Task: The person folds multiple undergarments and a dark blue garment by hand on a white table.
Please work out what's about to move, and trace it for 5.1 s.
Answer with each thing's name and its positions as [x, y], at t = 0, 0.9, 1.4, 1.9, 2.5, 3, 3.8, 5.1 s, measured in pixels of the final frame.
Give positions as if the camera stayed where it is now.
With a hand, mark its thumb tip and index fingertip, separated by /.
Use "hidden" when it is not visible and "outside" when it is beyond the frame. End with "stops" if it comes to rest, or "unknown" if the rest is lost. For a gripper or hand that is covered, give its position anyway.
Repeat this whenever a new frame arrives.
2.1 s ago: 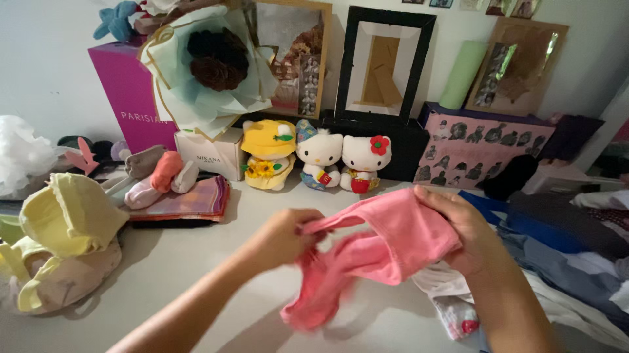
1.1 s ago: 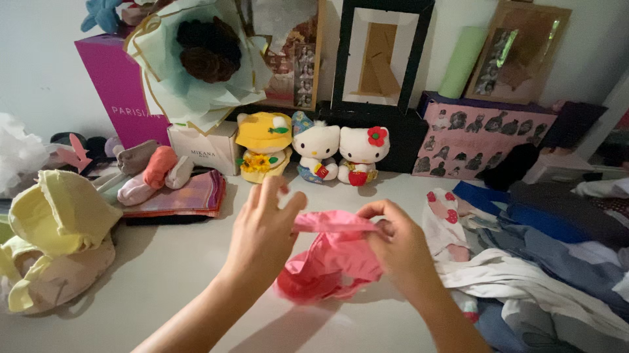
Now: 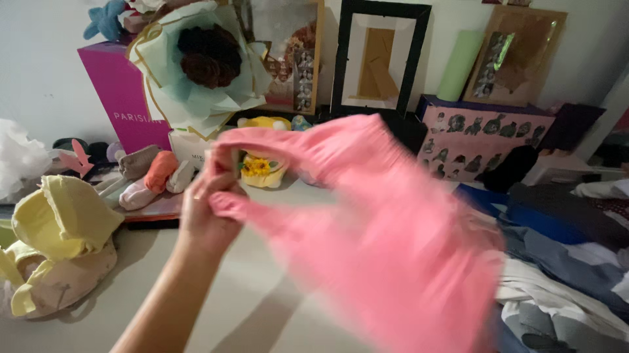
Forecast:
pink underwear: [383, 240] [323, 304] [345, 281] [342, 230] [322, 255] [331, 257] [326, 246] [326, 256]
left hand: [203, 151]/[218, 138] [335, 231]/[335, 235] [302, 229]/[295, 243] [229, 176]/[227, 173] [246, 282]/[247, 277] [227, 240]/[224, 235] [242, 267]/[248, 267] [284, 299]/[278, 282]
right hand: [351, 293]/[337, 278] [351, 239]/[338, 212] [426, 224]/[419, 219] [448, 195]/[452, 199] [406, 288]/[407, 282] [445, 261]/[435, 256] [425, 261]/[417, 257] [388, 294]/[384, 282]

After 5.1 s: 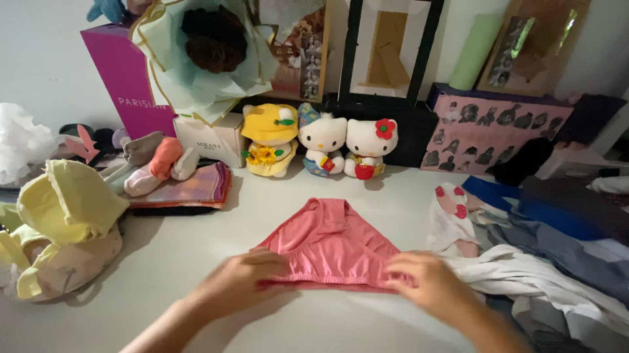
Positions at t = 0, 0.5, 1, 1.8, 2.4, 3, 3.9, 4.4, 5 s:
pink underwear: [329, 248] [328, 244] [323, 247] [326, 241] [323, 243] [324, 244] [338, 239] [341, 246] [319, 223]
left hand: [285, 291]/[280, 274] [296, 286]/[303, 279] [286, 273]/[287, 265] [299, 255]/[298, 245] [279, 280]/[291, 268] [296, 270]/[299, 264] [332, 229]/[340, 227] [334, 222]/[346, 221] [306, 231]/[298, 207]
right hand: [392, 287]/[387, 275] [355, 295]/[349, 273] [362, 272]/[363, 271] [361, 264]/[358, 260] [366, 277]/[351, 261] [355, 273]/[353, 261] [350, 219]/[343, 211] [335, 223]/[332, 198] [346, 227]/[342, 221]

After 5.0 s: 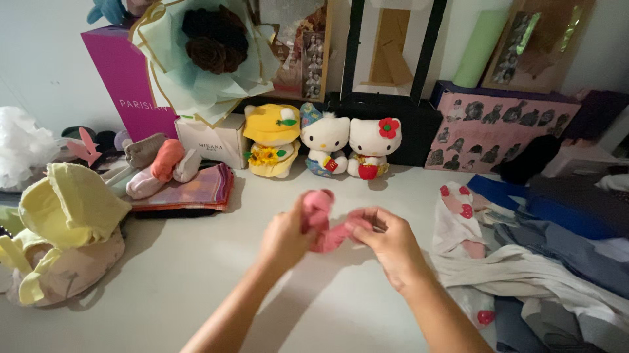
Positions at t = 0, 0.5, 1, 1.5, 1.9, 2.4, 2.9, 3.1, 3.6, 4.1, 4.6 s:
pink underwear: [324, 224] [349, 210] [340, 242] [335, 234] [325, 240] [349, 241] [338, 245] [340, 251] [348, 236] [364, 246] [353, 250]
left hand: [311, 232]/[303, 208] [333, 239]/[330, 196] [332, 224]/[350, 218] [329, 241]/[325, 210] [303, 216]/[318, 220] [348, 253]/[342, 243] [321, 219]/[322, 205] [313, 215]/[331, 206] [324, 211]/[329, 205] [335, 219]/[343, 223] [325, 205]/[334, 209]
right hand: [352, 228]/[347, 221] [340, 218]/[349, 203] [342, 218]/[353, 225] [340, 247]/[341, 222] [348, 233]/[344, 240] [364, 238]/[350, 234] [354, 239]/[352, 245] [365, 246]/[342, 243] [351, 253]/[358, 243] [383, 233]/[380, 237] [371, 230]/[364, 245]

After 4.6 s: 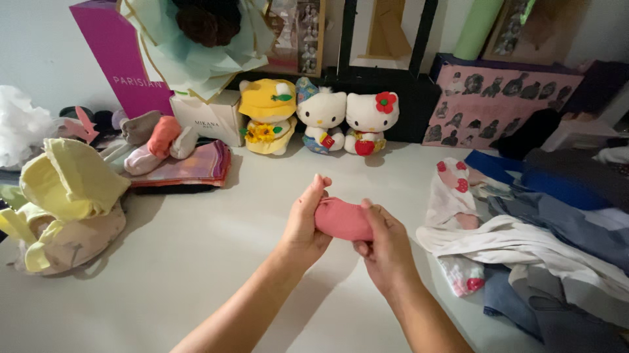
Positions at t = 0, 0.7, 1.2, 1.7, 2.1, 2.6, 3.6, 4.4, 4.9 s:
pink underwear: [344, 220] [336, 222] [349, 207] [347, 220] [336, 229] [268, 177] [192, 153] stops
strawberry print cloth: [451, 198] [451, 198] [451, 198] [451, 198] [451, 198] [451, 198] [451, 198] [433, 208] [377, 221]
left hand: [318, 179]/[327, 183] [307, 202]/[310, 202] [309, 196]/[320, 198] [317, 212]/[326, 220] [300, 185]/[325, 201] [264, 185]/[269, 171] [336, 186]/[340, 172] [393, 210]/[401, 200] [361, 213]/[352, 203]
right hand: [364, 203]/[358, 217] [366, 221]/[358, 222] [387, 200]/[376, 198] [372, 207]/[364, 214] [369, 202]/[366, 220] [330, 212]/[323, 202] [356, 205]/[346, 207] [424, 197]/[431, 186] [378, 200]/[385, 199]

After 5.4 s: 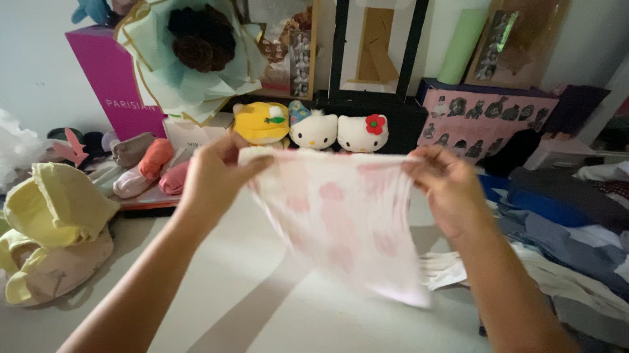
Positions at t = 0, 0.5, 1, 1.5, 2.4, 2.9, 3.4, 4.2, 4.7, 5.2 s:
strawberry print cloth: [344, 216] [323, 259] [318, 253] [318, 179] [321, 241] [321, 236] [320, 240] [318, 243] [312, 244] [296, 238]
left hand: [270, 165]/[256, 164] [267, 246]/[274, 244] [267, 210]/[261, 216] [262, 159]/[271, 169] [270, 214]/[264, 223] [275, 216]/[283, 210] [272, 232]/[277, 222] [296, 240]/[294, 213] [273, 236]/[278, 222] [258, 231]/[263, 216]
right hand: [407, 172]/[411, 164] [381, 243]/[375, 248] [372, 229]/[377, 230] [387, 175]/[381, 163] [376, 242]/[384, 238] [366, 249]/[363, 231] [366, 253]/[364, 231] [348, 253]/[356, 226] [353, 251]/[362, 224] [344, 239]/[337, 226]

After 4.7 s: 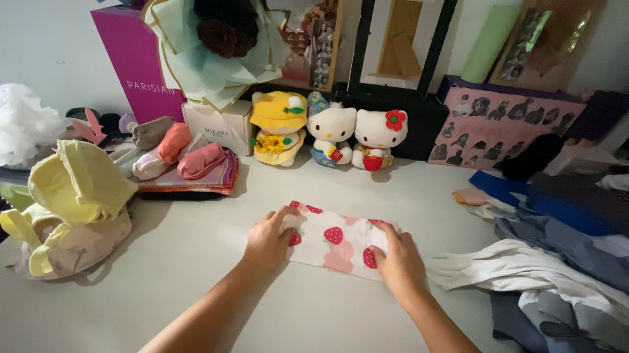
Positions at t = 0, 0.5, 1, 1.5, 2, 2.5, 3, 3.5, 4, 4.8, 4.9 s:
pink underwear: [200, 161] [200, 161] [200, 161] [200, 161] [207, 163] [210, 171] [204, 182] [204, 147] [215, 152] stops
strawberry print cloth: [335, 241] [321, 235] [223, 197] [209, 201] [209, 205] [221, 216] [236, 228] [225, 217] [231, 226] [243, 236] [229, 210]
rolled coral garment: [174, 142] [174, 142] [174, 142] [174, 142] [174, 142] [174, 142] [174, 142] [164, 149] [152, 147] stops
left hand: [290, 231]/[295, 216] [275, 224]/[280, 209] [165, 188]/[172, 172] [157, 186]/[154, 177] [168, 187]/[166, 179] [176, 186]/[175, 184] [191, 188]/[190, 188] [185, 185]/[183, 167] [190, 190]/[190, 180] [213, 194]/[222, 168] [193, 178]/[194, 149]
right hand: [371, 250]/[381, 223] [363, 237]/[356, 224] [266, 199]/[265, 184] [218, 167]/[215, 161] [219, 164]/[223, 160] [223, 182]/[230, 169] [225, 191]/[212, 169] [217, 168]/[223, 148] [192, 185]/[193, 172] [248, 229]/[241, 216] [272, 231]/[269, 219]

